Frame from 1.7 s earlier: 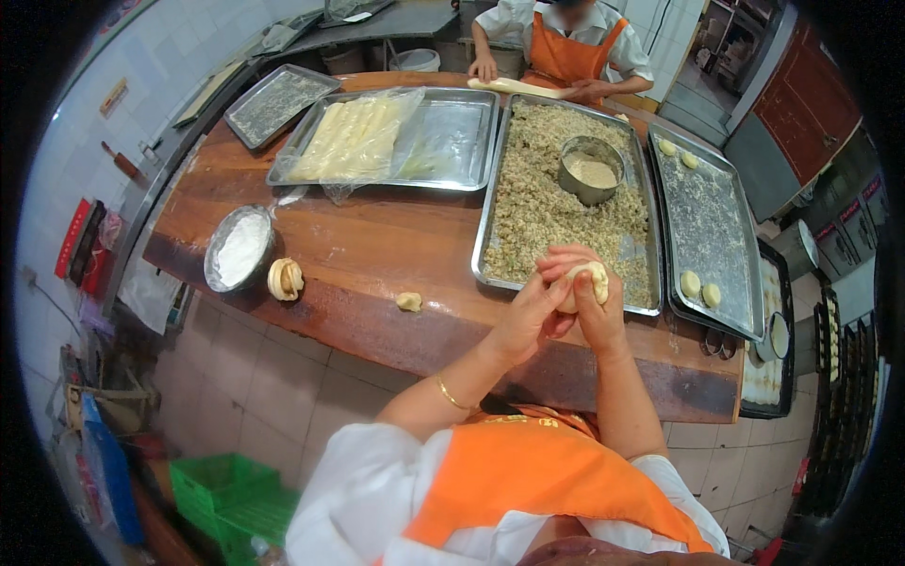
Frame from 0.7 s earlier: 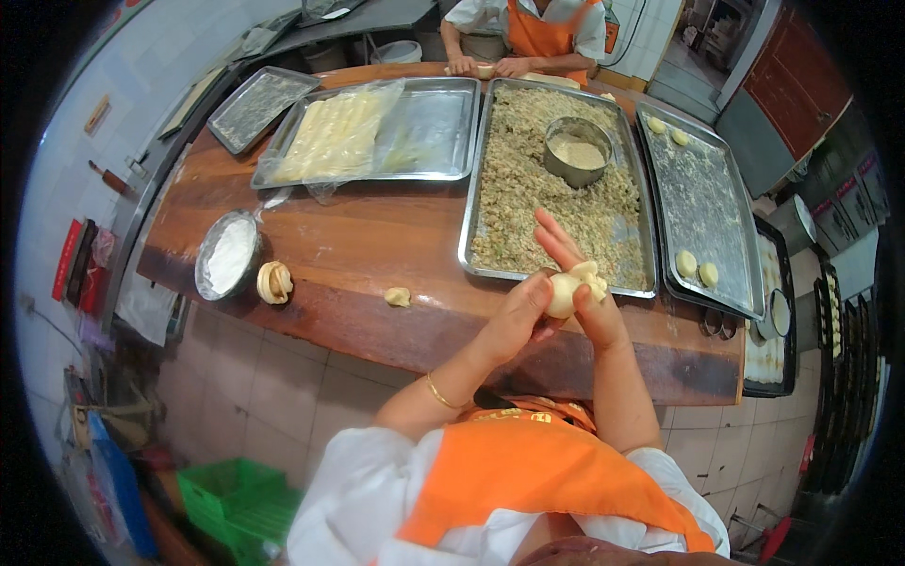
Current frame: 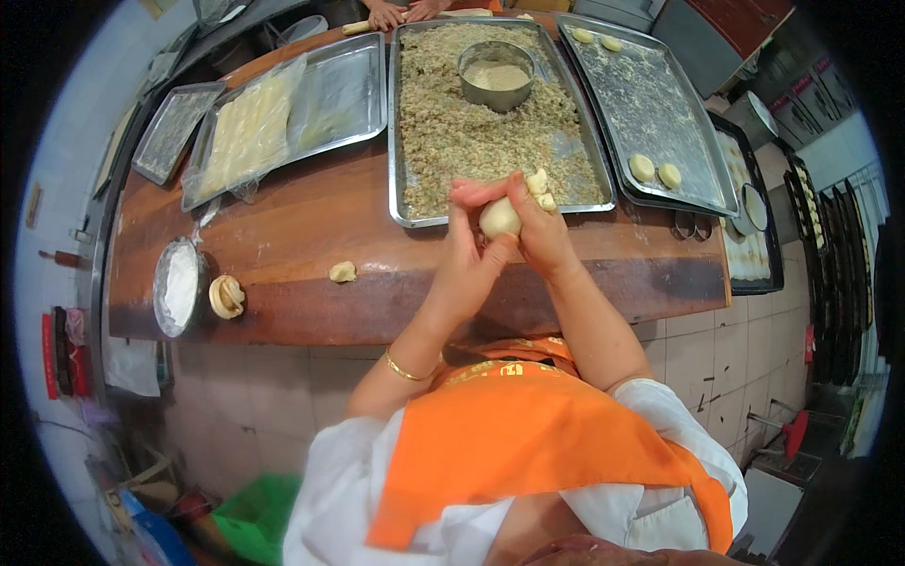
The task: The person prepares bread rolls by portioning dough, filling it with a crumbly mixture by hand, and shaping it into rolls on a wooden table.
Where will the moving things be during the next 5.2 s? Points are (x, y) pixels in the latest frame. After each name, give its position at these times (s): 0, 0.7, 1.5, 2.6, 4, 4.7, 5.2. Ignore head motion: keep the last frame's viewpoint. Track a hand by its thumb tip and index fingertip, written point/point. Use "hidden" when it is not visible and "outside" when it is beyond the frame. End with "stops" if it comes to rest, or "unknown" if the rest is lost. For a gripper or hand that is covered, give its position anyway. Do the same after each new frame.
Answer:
round filled dough ball: (499, 219) (493, 227) (483, 226) (444, 244) (405, 284) (399, 301) (388, 278)
small ragged dough scrap: (540, 188) (531, 192) (522, 196) (482, 225) (459, 288) stops
left hand: (474, 207)/(507, 209) (496, 229)/(487, 212) (463, 216)/(492, 208) (425, 231)/(445, 223) (399, 271)/(392, 252) (404, 250)/(377, 223) (376, 268)/(392, 257)
right hand: (519, 173)/(460, 190) (510, 176)/(448, 184) (496, 177)/(444, 191) (464, 236)/(466, 229) (477, 271)/(467, 240) (503, 248)/(495, 237) (457, 292)/(446, 253)

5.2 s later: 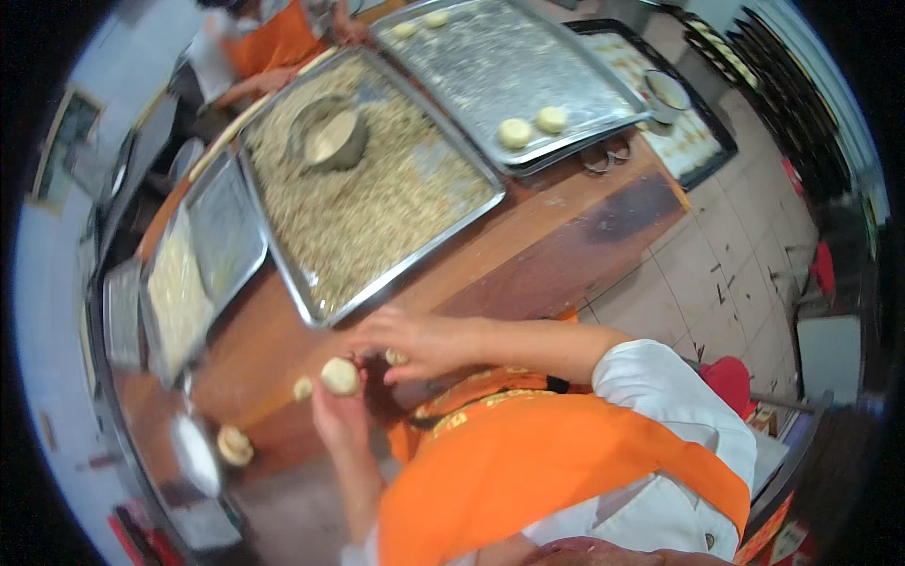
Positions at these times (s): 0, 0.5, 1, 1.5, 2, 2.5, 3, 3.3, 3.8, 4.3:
round filled dough ball: (339, 375) (569, 104) (580, 112) stops
clear plastic sheet: (178, 290) (178, 290) (178, 290) (178, 290) (179, 300) (179, 290) (160, 312) stops
long dough log: (193, 271) (193, 271) (193, 271) (193, 271) (193, 271) (193, 271) (193, 271) (194, 258) (194, 257) (120, 211)
left hand: (323, 375)/(333, 355) (377, 274)/(392, 254) (316, 323)/(323, 312) (215, 304)/(194, 300) (176, 347)/(176, 348) (194, 302)/(191, 300) (193, 298)/(185, 305) (213, 292)/(208, 291) (181, 264)/(183, 270) (83, 207)/(79, 202)
right hand: (391, 369)/(360, 343) (563, 124)/(563, 91) (576, 106)/(573, 97) (484, 271)/(476, 267) (468, 277)/(464, 275) (459, 279)/(453, 278) (449, 289)/(446, 290) (455, 288)/(451, 287) (455, 296)/(452, 298) (430, 292)/(423, 282)

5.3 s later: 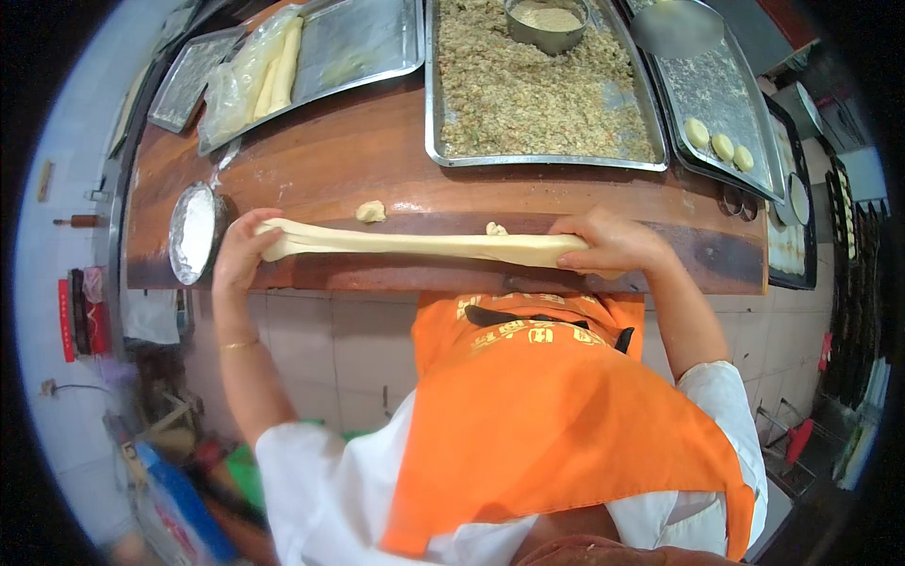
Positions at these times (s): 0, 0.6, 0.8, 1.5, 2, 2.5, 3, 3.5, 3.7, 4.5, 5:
small ragged dough scrap: (496, 229) (496, 229) (496, 229) (496, 229) (496, 229) (496, 229) (496, 229) (522, 208) (610, 212) (619, 214) (625, 215)
small dough lump: (371, 211) (371, 211) (371, 211) (371, 211) (371, 211) (371, 211) (371, 211) (391, 193) stops
long dough log: (424, 245) (440, 240) (424, 223) (282, 178) (422, 239) (443, 235) (451, 234) (475, 239) (475, 239) (496, 245) (451, 246)
left hand: (283, 231)/(284, 214) (516, 237)/(519, 176) (535, 149)/(530, 115) (80, 145)/(108, 85) (282, 241)/(270, 236) (374, 258)/(361, 235) (374, 246)/(367, 224) (387, 199)/(384, 179) (452, 205)/(459, 185) (532, 222)/(534, 200) (539, 231)/(536, 187)
right hand: (564, 266)/(557, 244) (562, 230)/(540, 194) (546, 136)/(540, 96) (458, 224)/(445, 198) (567, 252)/(567, 235) (592, 253)/(588, 224) (568, 259)/(561, 239) (522, 210)/(518, 199) (611, 215)/(610, 199) (575, 227)/(585, 192) (540, 234)/(547, 174)

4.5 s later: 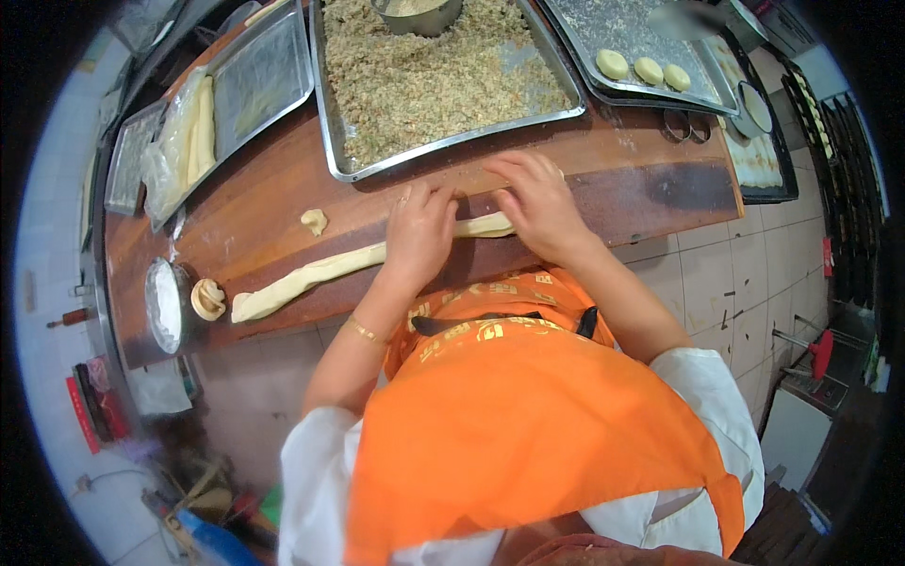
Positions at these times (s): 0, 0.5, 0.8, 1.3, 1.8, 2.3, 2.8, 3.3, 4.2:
long dough log: (375, 255) (346, 264) (330, 271) (322, 287) (321, 266) (342, 258) (357, 255) (389, 244) (392, 245)
left hand: (452, 211)/(449, 187) (464, 218)/(448, 174) (441, 252)/(437, 215) (362, 250)/(341, 214) (335, 227)/(302, 200) (285, 309)/(267, 280) (433, 252)/(427, 210) (500, 230)/(501, 211) (496, 221)/(498, 211)
right hand: (495, 203)/(494, 163) (464, 220)/(449, 158) (494, 263)/(463, 210) (430, 245)/(392, 205) (416, 241)/(379, 204) (512, 245)/(492, 204) (512, 242)/(508, 215) (504, 232)/(503, 193) (518, 226)/(517, 217)

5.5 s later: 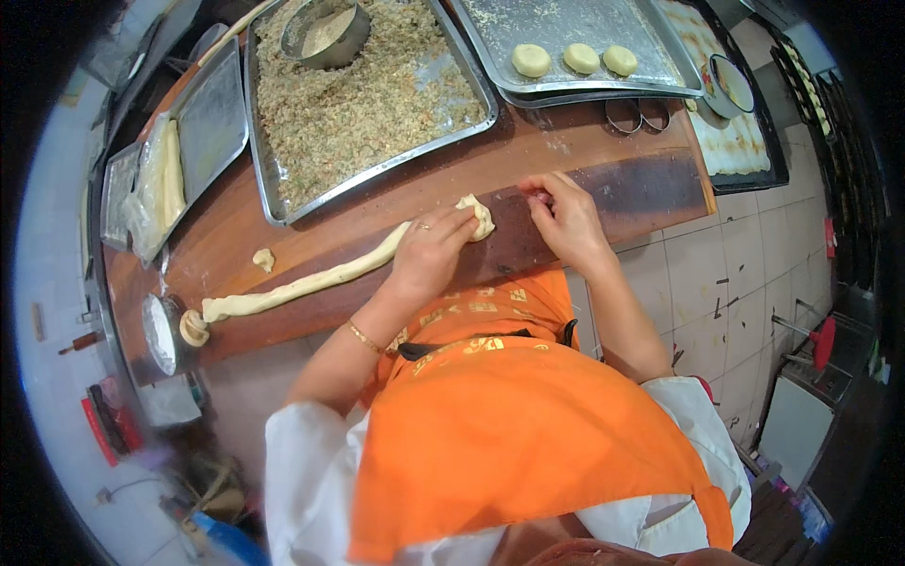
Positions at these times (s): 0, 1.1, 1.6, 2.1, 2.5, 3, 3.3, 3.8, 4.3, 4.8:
long dough log: (339, 275) (283, 297) stops
flattened dough disc: (477, 219) hidden (485, 227) (359, 241) (328, 252) (321, 241) (332, 235) (340, 243) (339, 240) (330, 162)
handful of crumbly filling: hidden hidden hidden hidden hidden (387, 85) (378, 82) (374, 86) (374, 82) (325, 98)
left hand: (459, 239)/(472, 222) (543, 212)/(563, 166) (490, 229)/(490, 212) (338, 230)/(364, 212) (309, 244)/(325, 229) (320, 235)/(329, 216) (332, 230)/(341, 209) (338, 237)/(347, 218) (335, 234)/(344, 214) (314, 152)/(327, 141)
right hand: (534, 200)/(528, 186) (575, 201)/(564, 193) (489, 165)/(483, 159) (456, 123)/(456, 106) (362, 128)/(354, 94) (373, 64)/(371, 80) (365, 62)/(369, 82) (360, 74)/(370, 92) (375, 42)/(356, 68) (313, 112)/(310, 93)

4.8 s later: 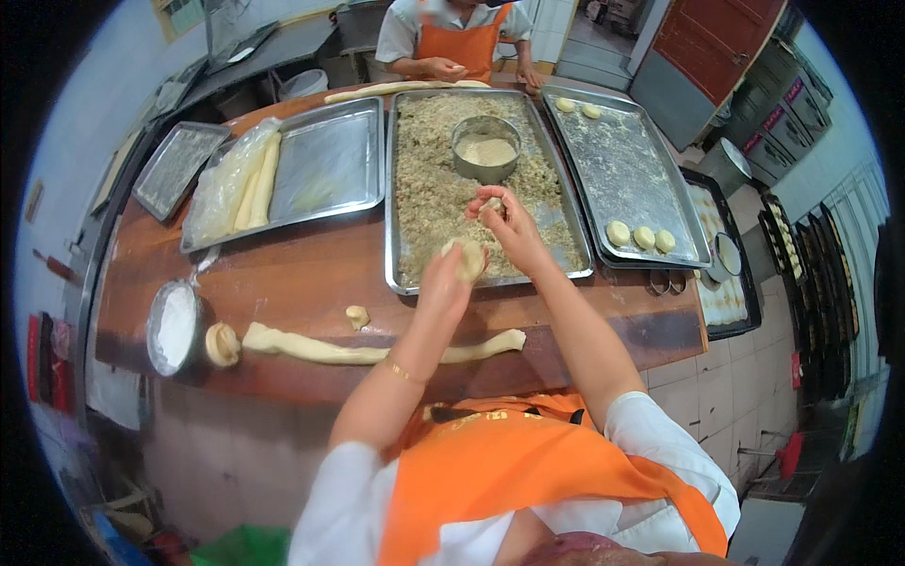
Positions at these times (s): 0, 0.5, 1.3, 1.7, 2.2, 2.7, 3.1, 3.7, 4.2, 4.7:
flattened dough disc: (464, 258) (460, 230) (450, 240) (452, 242) (455, 243) (459, 254) (457, 256) (470, 257) (480, 260) (495, 269)
handful of crumbly filling: (492, 207) (474, 240) hidden hidden (458, 240) (463, 254) hidden hidden hidden hidden
left hand: (455, 244)/(467, 239) (463, 221)/(473, 220) (432, 215)/(464, 211) (440, 220)/(453, 220) (432, 228)/(453, 221) (445, 232)/(456, 233) (441, 233)/(452, 233) (443, 235)/(475, 234) (453, 252)/(471, 248) (466, 254)/(486, 255)
right hand: (481, 213)/(478, 196) (476, 232)/(476, 217) (456, 243)/(458, 233) (456, 241)/(440, 218) (458, 235)/(452, 199) (464, 251)/(454, 216) (457, 257)/(444, 222) (448, 275)/(438, 230) (455, 265)/(440, 245) (473, 261)/(453, 263)

